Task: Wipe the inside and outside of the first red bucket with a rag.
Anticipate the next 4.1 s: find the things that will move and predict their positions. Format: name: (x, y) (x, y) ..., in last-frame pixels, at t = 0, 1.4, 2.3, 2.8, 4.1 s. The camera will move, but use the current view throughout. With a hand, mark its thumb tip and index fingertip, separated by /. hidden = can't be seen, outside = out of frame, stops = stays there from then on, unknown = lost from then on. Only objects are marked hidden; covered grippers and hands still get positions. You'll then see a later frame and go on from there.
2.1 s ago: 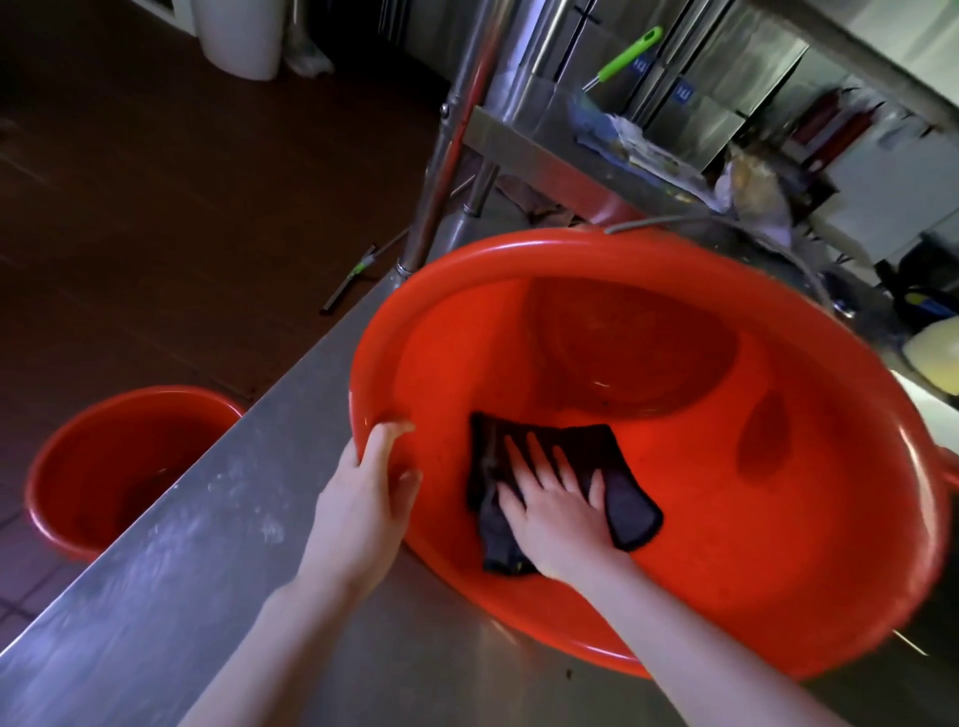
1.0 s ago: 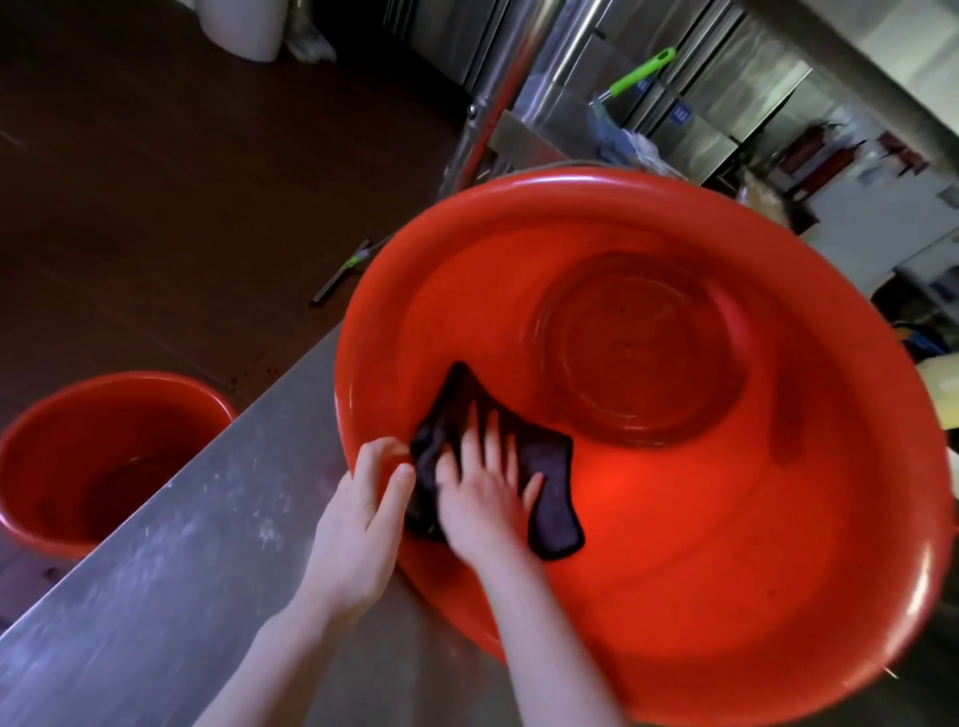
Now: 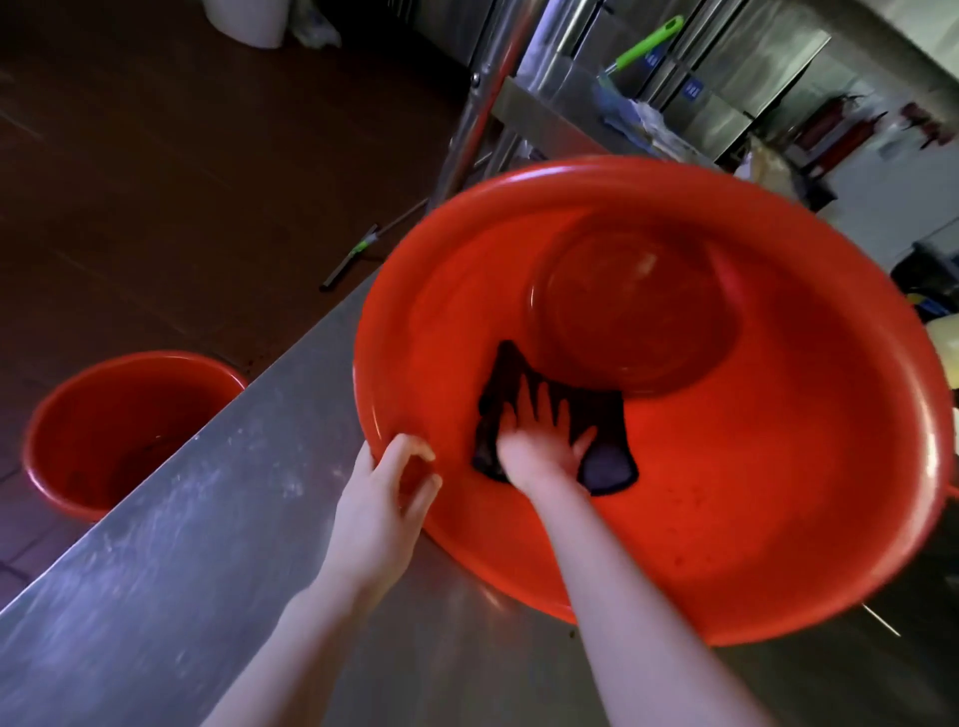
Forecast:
red plastic bucket with wire handle: (652, 397) (656, 360) (657, 272) (671, 214) (619, 167)
dark gray and yellow rag: (551, 427) (631, 475) (526, 442) (606, 226) (550, 288)
left hand: (435, 474)/(436, 460) (404, 389)/(434, 391) (393, 93)/(450, 28) outside (392, 34)/outside
right hand: (509, 408)/(525, 379) (574, 468)/(579, 440) (492, 411)/(489, 419) (649, 223)/(657, 190) (567, 293)/(546, 268)

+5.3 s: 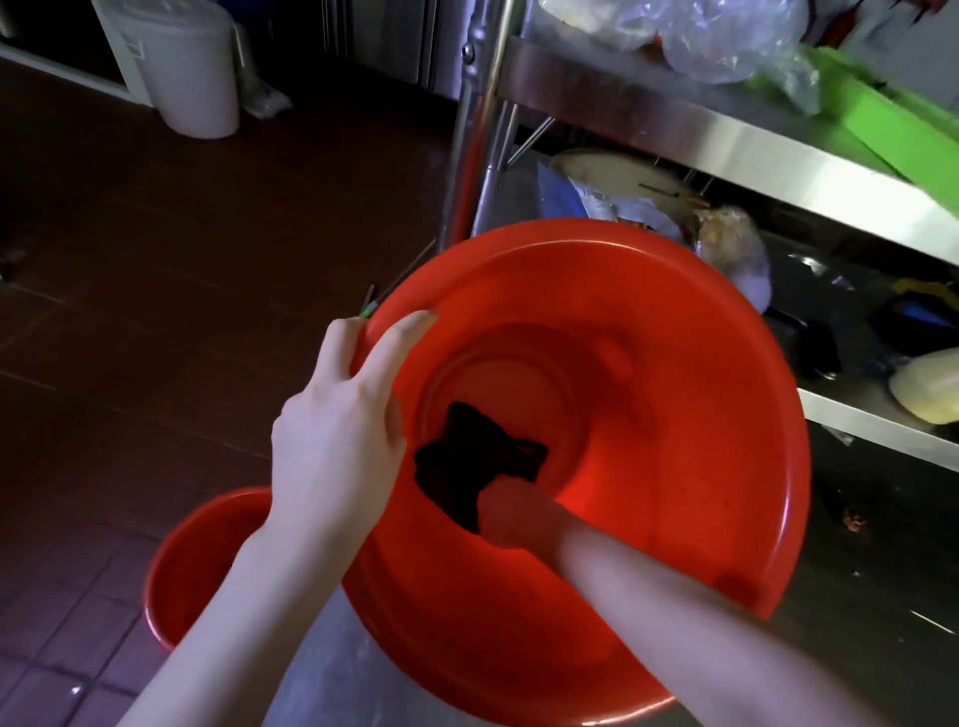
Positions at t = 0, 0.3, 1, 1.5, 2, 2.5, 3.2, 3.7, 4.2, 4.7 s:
red plastic bucket with wire handle: (572, 468) (572, 464) (561, 449) (588, 450) (598, 466) (590, 457) (597, 480) (594, 479) (574, 567) (612, 612)
dark gray and yellow rag: (472, 462) (455, 441) (545, 481) (481, 396) (504, 477) (478, 461) (495, 505) (565, 535) (944, 555) outside
left hand: (374, 400)/(423, 310) (378, 402)/(424, 312) (360, 406)/(391, 320) (394, 410)/(429, 319) (414, 430)/(451, 325) (402, 421)/(431, 325) (402, 439)/(430, 340) (406, 482)/(424, 372) (572, 654)/(498, 507) (681, 700)/(648, 610)
right hand: (488, 510)/(493, 513) (457, 493)/(459, 479) (545, 502)/(532, 490) (460, 419)/(492, 375) (512, 533)/(531, 527) (483, 478)/(454, 452) (501, 506)/(488, 483) (609, 552)/(593, 505) outside outside

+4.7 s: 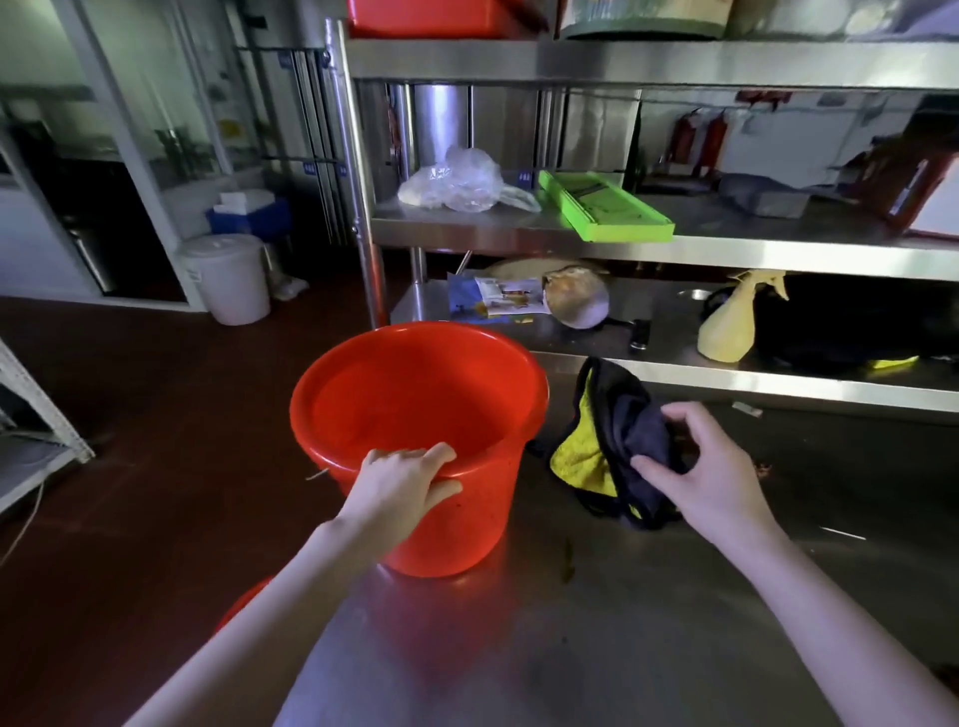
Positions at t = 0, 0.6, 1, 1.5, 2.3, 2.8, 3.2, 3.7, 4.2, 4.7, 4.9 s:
red plastic bucket with wire handle: (424, 442) (493, 571) (470, 551) (454, 532) (441, 526) (434, 508) (437, 523) (444, 496) (438, 493) (445, 513) (441, 515)
dark gray and yellow rag: (614, 445) (419, 479) (423, 477) (433, 486) (418, 482) (444, 480) (408, 503) (450, 478) (551, 483) (492, 477) (565, 495)
left hand: (464, 478)/(453, 449) (363, 479)/(377, 486) (358, 472)/(372, 491) (361, 452)/(358, 409) (337, 472)/(336, 429) (331, 519)/(328, 468) (347, 388)/(338, 378) (359, 460)/(344, 419) (354, 488)/(346, 436) (329, 528)/(329, 473) (333, 518)/(341, 479)
right hand: (632, 465)/(652, 424) (443, 489)/(428, 425) (392, 466)/(403, 430) (378, 474)/(386, 437) (357, 472)/(370, 436) (396, 459)/(408, 421) (354, 500)/(367, 447) (399, 459)/(415, 416) (519, 436)/(540, 415) (439, 440)/(460, 403) (525, 446)/(541, 425)

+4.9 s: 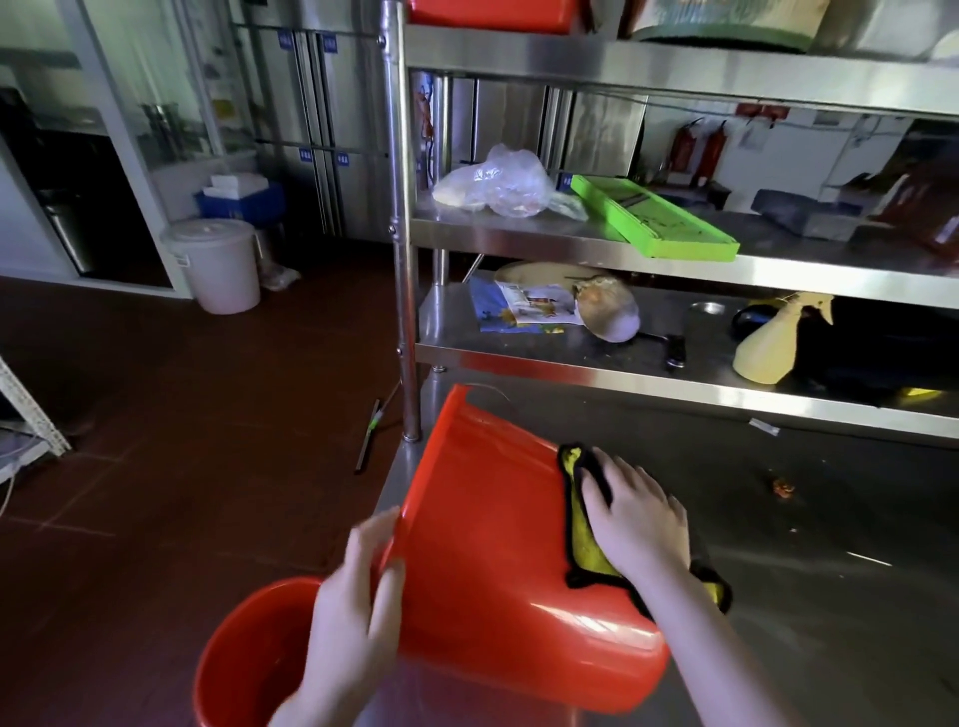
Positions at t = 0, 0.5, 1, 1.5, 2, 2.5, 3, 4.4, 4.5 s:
red plastic bucket with wire handle: (517, 555) (496, 548) (516, 524) (523, 539) (517, 524) (510, 521) (494, 549) (515, 551) (514, 557)
dark gray and yellow rag: (629, 528) (469, 510) (567, 499) (513, 538) (528, 502) (604, 513) (562, 511) (554, 505) (488, 503)
left hand: (396, 556)/(406, 512) (389, 450)/(389, 411) (418, 519)/(422, 471) (480, 419)/(420, 381) (429, 486)/(416, 426) (419, 556)/(400, 488) (389, 575)/(361, 514) (391, 552)/(401, 497) (384, 566)/(386, 508)
right hand: (589, 475)/(596, 449) (394, 488)/(401, 436) (514, 465)/(524, 425) (447, 525)/(462, 465) (466, 481)/(480, 433) (578, 469)/(601, 447) (508, 464)/(523, 437) (494, 456)/(501, 424) (421, 468)/(429, 428)

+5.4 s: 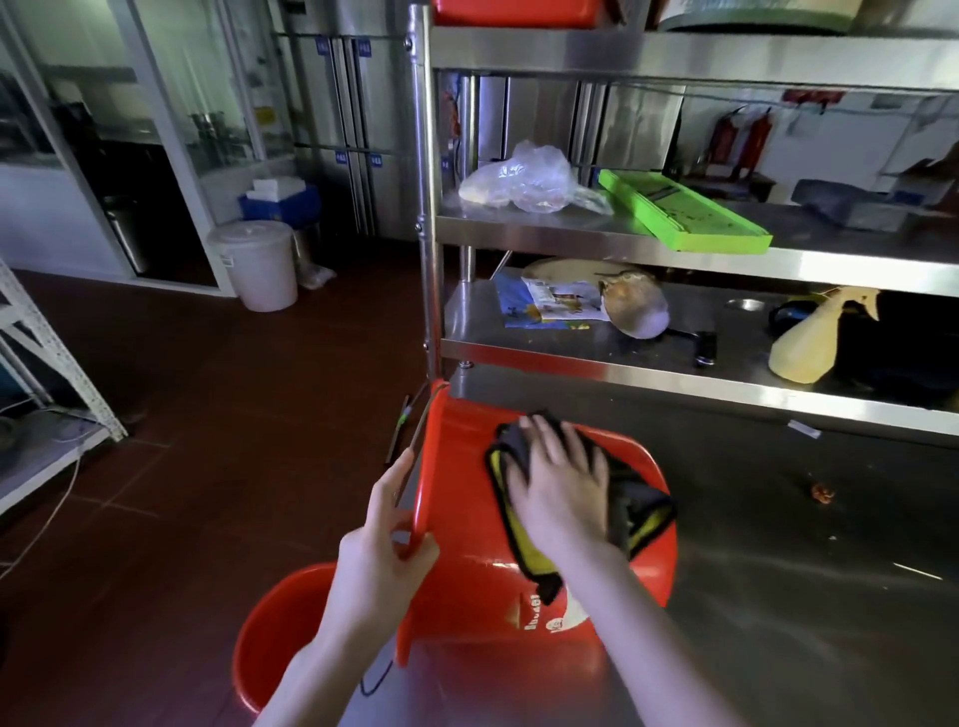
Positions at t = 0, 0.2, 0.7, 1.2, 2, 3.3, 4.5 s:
red plastic bucket with wire handle: (532, 528) (531, 536) (528, 555) (528, 563) (509, 526) (487, 508) (439, 532)
dark gray and yellow rag: (574, 502) (508, 504) (547, 500) (570, 526) (614, 499) (513, 537) (479, 502)
left hand: (430, 542)/(413, 451) (413, 554)/(398, 468) (410, 666)/(400, 557) (447, 434)/(427, 397) (412, 622)/(395, 546) (383, 484)/(370, 431) (321, 509)/(320, 495)
right hand: (505, 458)/(526, 422) (434, 481)/(450, 433) (481, 457)/(491, 430) (504, 491)/(523, 446) (590, 448)/(607, 434) (447, 552)/(459, 487) (418, 482)/(433, 440)

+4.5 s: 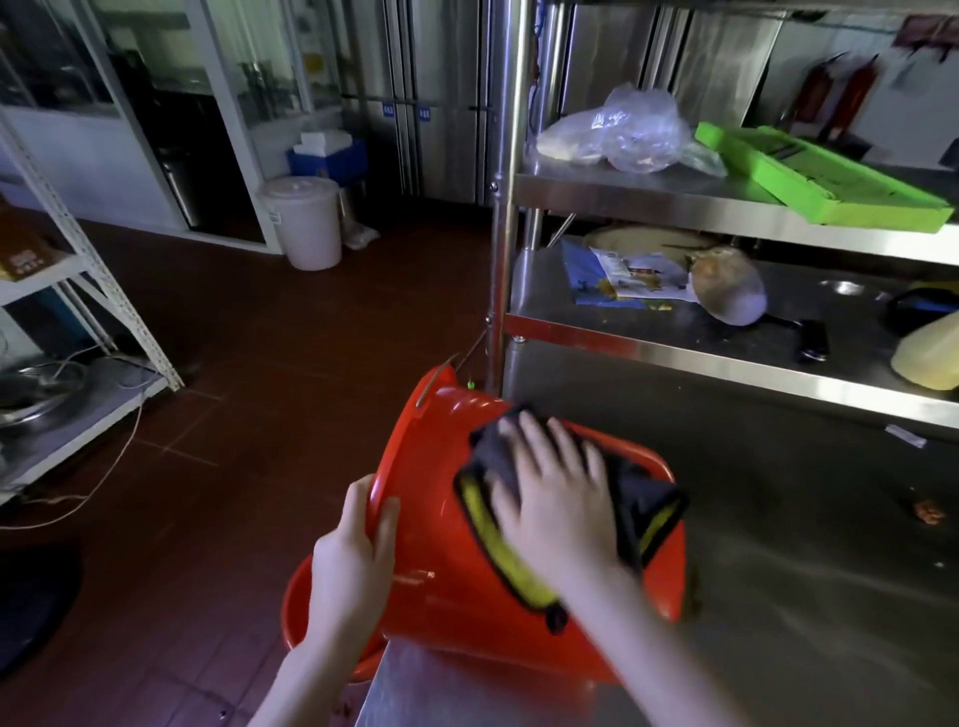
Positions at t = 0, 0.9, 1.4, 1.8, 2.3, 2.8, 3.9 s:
red plastic bucket with wire handle: (517, 537) (506, 568) (505, 574) (504, 614) (482, 616) (497, 632) (477, 616)
dark gray and yellow rag: (562, 507) (478, 571) (472, 583) (507, 532) (551, 611) (615, 570) (645, 663)
left hand: (390, 500)/(389, 485) (401, 418)/(408, 394) (389, 415)/(407, 399) (369, 479)/(395, 444) (417, 451)/(399, 392) (392, 505)/(390, 463) (384, 571)/(382, 546)
right hand: (495, 479)/(509, 432) (379, 597)/(399, 509) (372, 623)/(406, 514) (436, 478)/(447, 425) (472, 609)/(465, 512) (556, 496)/(549, 463) (607, 682)/(564, 595)

